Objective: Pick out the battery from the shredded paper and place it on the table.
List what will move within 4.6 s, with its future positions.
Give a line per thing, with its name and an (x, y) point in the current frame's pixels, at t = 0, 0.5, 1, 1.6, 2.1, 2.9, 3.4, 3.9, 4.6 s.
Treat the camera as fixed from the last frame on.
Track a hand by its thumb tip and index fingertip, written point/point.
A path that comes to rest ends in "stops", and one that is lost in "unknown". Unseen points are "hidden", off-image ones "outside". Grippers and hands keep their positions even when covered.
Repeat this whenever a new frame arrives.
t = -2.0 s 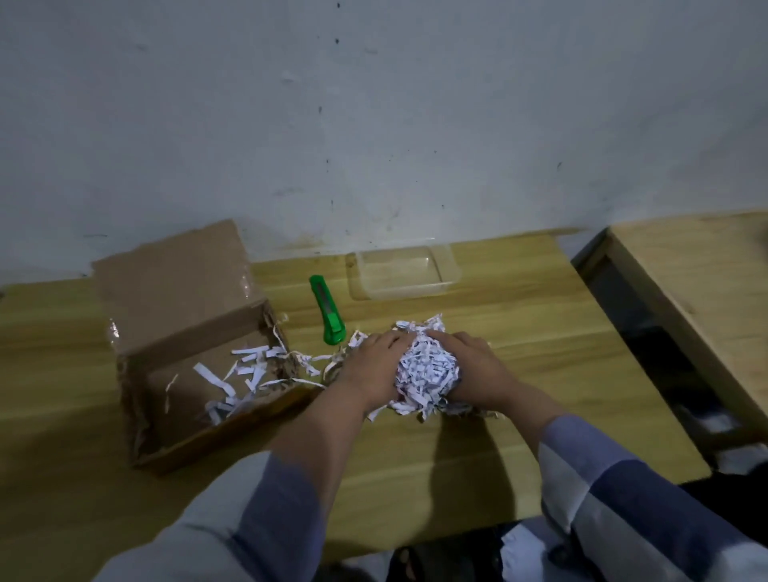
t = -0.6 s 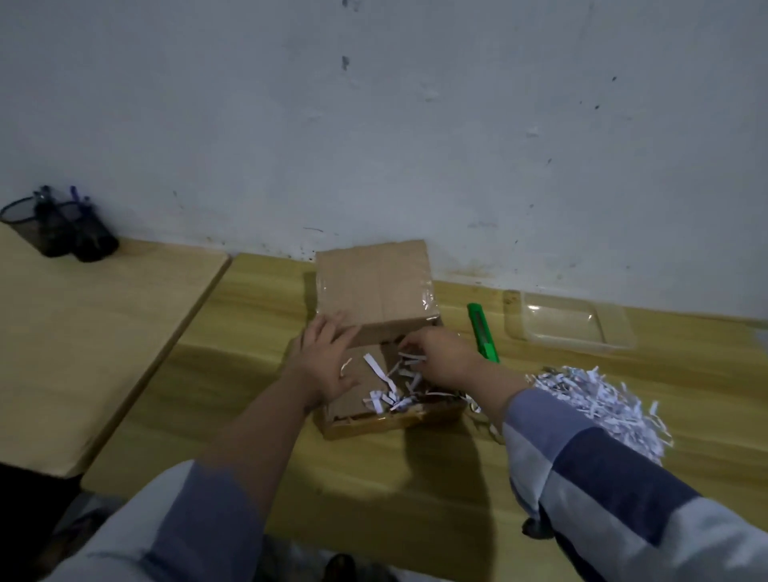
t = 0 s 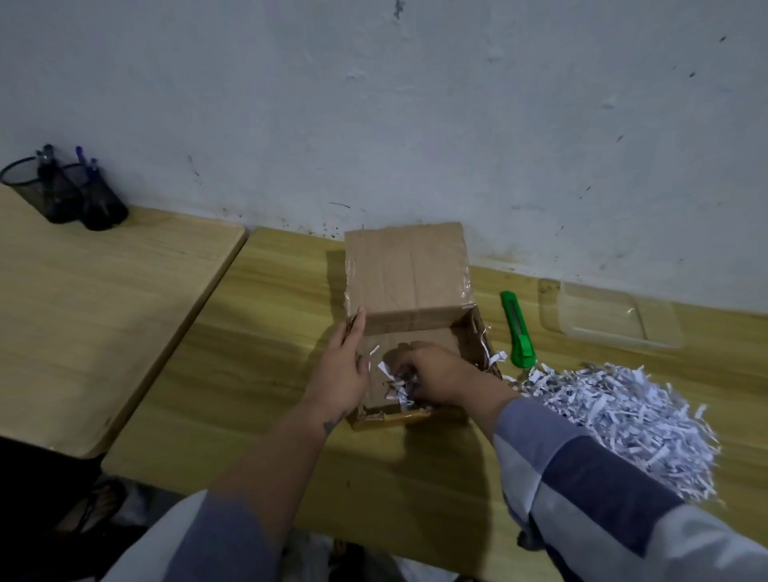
brown cardboard box: (412, 328) (430, 313) (438, 311) (432, 309) stops
small bunch of white paper strips: (400, 384) (488, 346) hidden hidden hidden hidden hidden hidden hidden
left hand: (367, 349)/(362, 302) (379, 335)/(373, 285) (393, 342)/(379, 279) (388, 338)/(372, 280) (390, 333)/(373, 279) (385, 335)/(367, 281) (374, 327)/(373, 283) stops
right hand: (411, 387)/(392, 366) (494, 346)/(493, 331) (573, 381)/(576, 353) (544, 351)/(539, 349) (522, 347)/(514, 332) (421, 363)/(405, 346) (410, 365)/(381, 331) (423, 380)/(407, 366) (522, 348)/(522, 344)

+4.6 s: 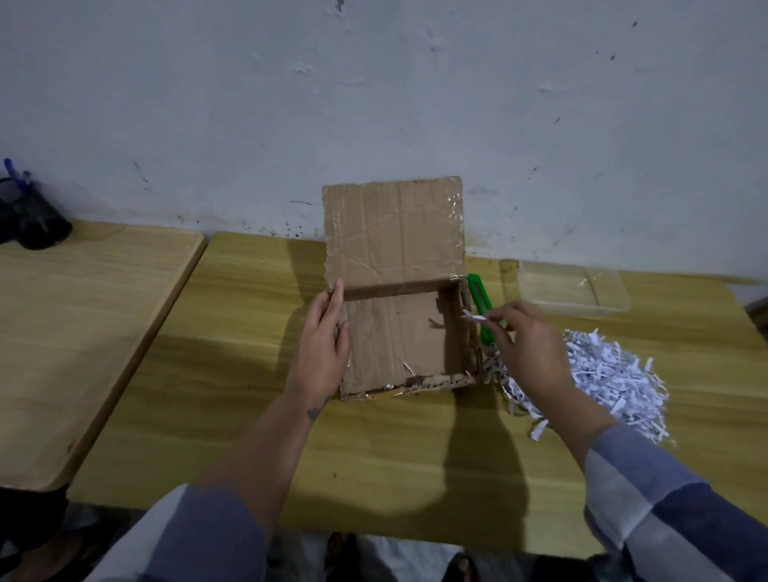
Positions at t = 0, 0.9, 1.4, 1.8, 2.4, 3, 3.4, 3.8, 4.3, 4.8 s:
brown cardboard box: (400, 292) (404, 292) (407, 292) (408, 291) (401, 295) (387, 308) stops
pile of white shredded paper: (590, 384) (590, 384) (590, 384) (590, 384) (590, 384) (590, 384) (590, 384) (590, 384) (597, 400) (590, 402)
left hand: (344, 317)/(336, 274) (348, 320)/(339, 275) (352, 324)/(344, 277) (355, 323)/(345, 276) (347, 316)/(340, 273) (348, 317)/(334, 279) (423, 303)/(420, 269) (576, 366)/(584, 339) (570, 418)/(573, 396) (584, 398)/(561, 352)
right hand: (488, 324)/(488, 320) (412, 369)/(412, 361) (397, 379)/(379, 378) (400, 379)/(387, 384) (506, 317)/(499, 315) (514, 342)/(508, 340) (544, 352)/(539, 349) (589, 391)/(590, 371) (628, 442)/(635, 421) (596, 377)/(579, 373)

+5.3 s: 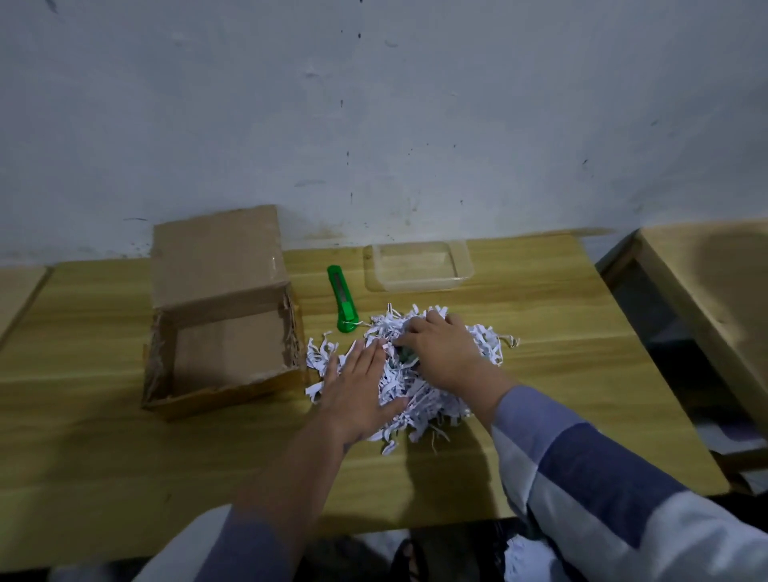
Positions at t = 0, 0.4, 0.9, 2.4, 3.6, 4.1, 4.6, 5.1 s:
pile of white shredded paper: (408, 377) (419, 384) (421, 385) (421, 385) (433, 374) (430, 373) (427, 372) (408, 368)
mint green and red battery bundle: (406, 354) (431, 346) (412, 328) (425, 319) (480, 287) (514, 275) (502, 277) (509, 283)
left hand: (406, 393)/(380, 339) (410, 395)/(383, 342) (418, 340)/(387, 299) (400, 330)/(388, 305) (435, 327)/(433, 307) (433, 372)/(434, 332) (433, 370)/(434, 334) (487, 369)/(476, 329)
right hand: (414, 356)/(390, 332) (440, 361)/(431, 323) (414, 351)/(413, 310) (435, 334)/(438, 301) (492, 298)/(487, 306) (516, 276)/(521, 291) (493, 292)/(522, 279) (488, 346)/(475, 344)

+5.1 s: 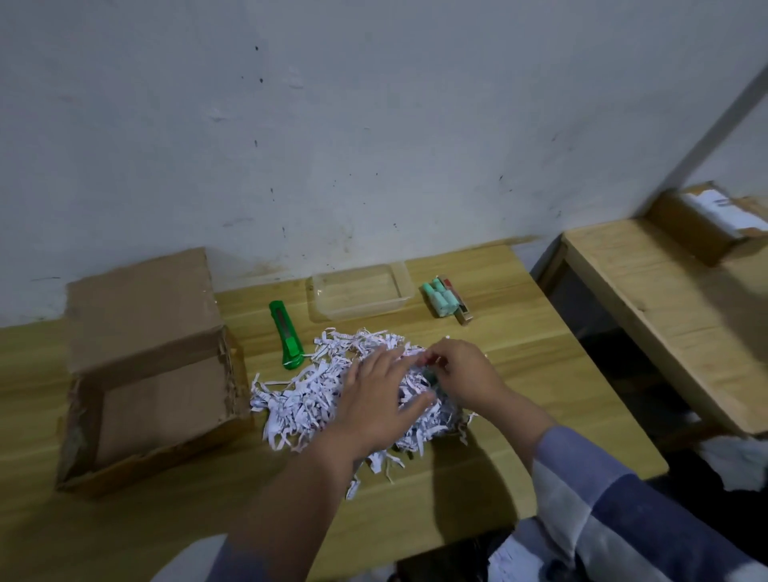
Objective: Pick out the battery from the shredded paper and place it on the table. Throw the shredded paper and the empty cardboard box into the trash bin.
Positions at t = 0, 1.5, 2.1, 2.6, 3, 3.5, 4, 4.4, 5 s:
pile of white shredded paper: (354, 398) (369, 407) (369, 412) (369, 413) (369, 411) (369, 408) (361, 410) (358, 405) (396, 404)
mint green battery bundle: (430, 376) (439, 338) (474, 290) (480, 306) stops
left hand: (430, 388)/(418, 349) (403, 393)/(391, 352) (403, 406)/(389, 361) (404, 406)/(390, 361) (404, 408)/(389, 361) (408, 406)/(391, 359) (353, 428)/(325, 359) (348, 465)/(336, 349) (375, 430)/(382, 386)
right hand: (432, 364)/(420, 363) (439, 358)/(445, 320) (472, 292)/(492, 285) (477, 318)/(500, 299) (486, 359)/(471, 342) (468, 364)/(465, 350) (380, 431)/(395, 355) (376, 470)/(371, 366) (419, 440)/(412, 392)

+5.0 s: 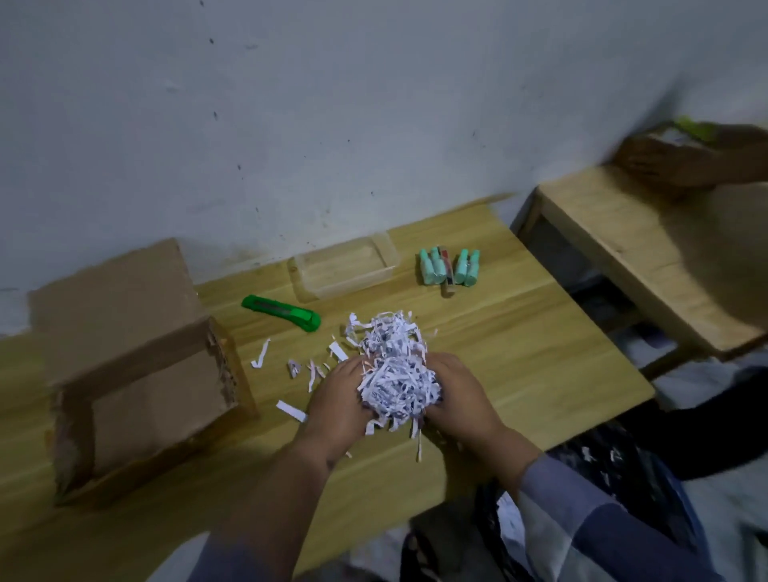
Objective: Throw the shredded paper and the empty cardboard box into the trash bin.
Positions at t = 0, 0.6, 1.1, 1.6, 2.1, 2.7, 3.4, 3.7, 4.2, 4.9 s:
pile of white shredded paper: (394, 374) (622, 457) (569, 522) (521, 515) stops
left hand: (379, 399)/(380, 356) (605, 508)/(634, 473) (588, 532)/(595, 497) (570, 545)/(568, 510) (636, 531)/(633, 500) (381, 497)/(381, 456) (306, 364)/(280, 335) (319, 363)/(299, 338) (470, 386)/(459, 346) (511, 355)/(514, 319)
right hand: (423, 402)/(411, 357) (682, 542)/(691, 486) (629, 557)/(642, 522) (595, 556)/(596, 530) (681, 536)/(669, 498) (466, 490)/(460, 450) (342, 413)/(359, 345) (364, 373)/(357, 344) (514, 391)/(524, 364) (558, 358)/(559, 336)

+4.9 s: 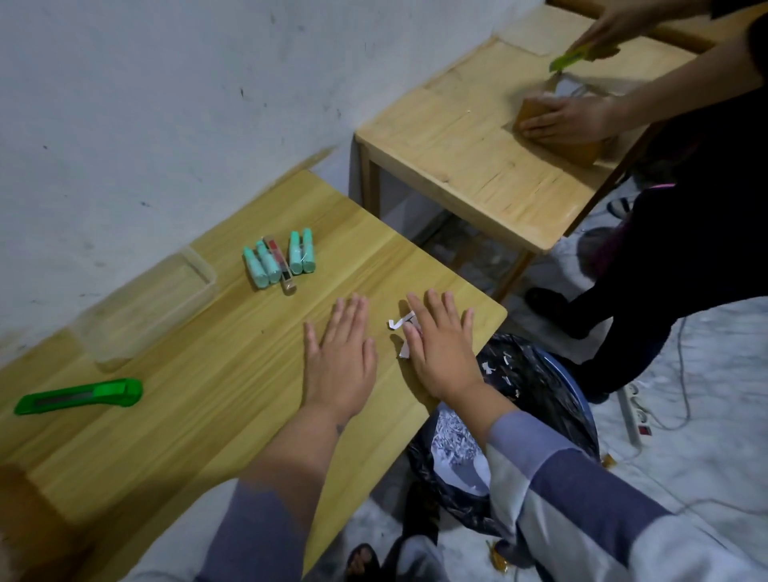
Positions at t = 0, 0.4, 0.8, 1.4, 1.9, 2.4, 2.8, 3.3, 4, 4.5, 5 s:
brown cardboard box: (30, 534) (30, 534) (30, 534) (30, 534) (30, 534) outside outside (47, 449) (429, 366) (558, 409) (480, 430)
left hand: (369, 334)/(361, 295) (368, 342)/(355, 304) (367, 344)/(356, 305) (346, 353)/(342, 317) (23, 481)/(42, 440) outside outside outside (370, 466)/(342, 403) (535, 447)/(518, 396) (456, 428)/(446, 404)
right hand: (409, 323)/(410, 293) (412, 353)/(409, 349) (499, 374)/(496, 360) (457, 357)/(449, 347) (129, 413)/(120, 402) outside outside (16, 441)/outside (531, 374)/(522, 320) (681, 424)/(679, 383) (543, 426)/(539, 407)

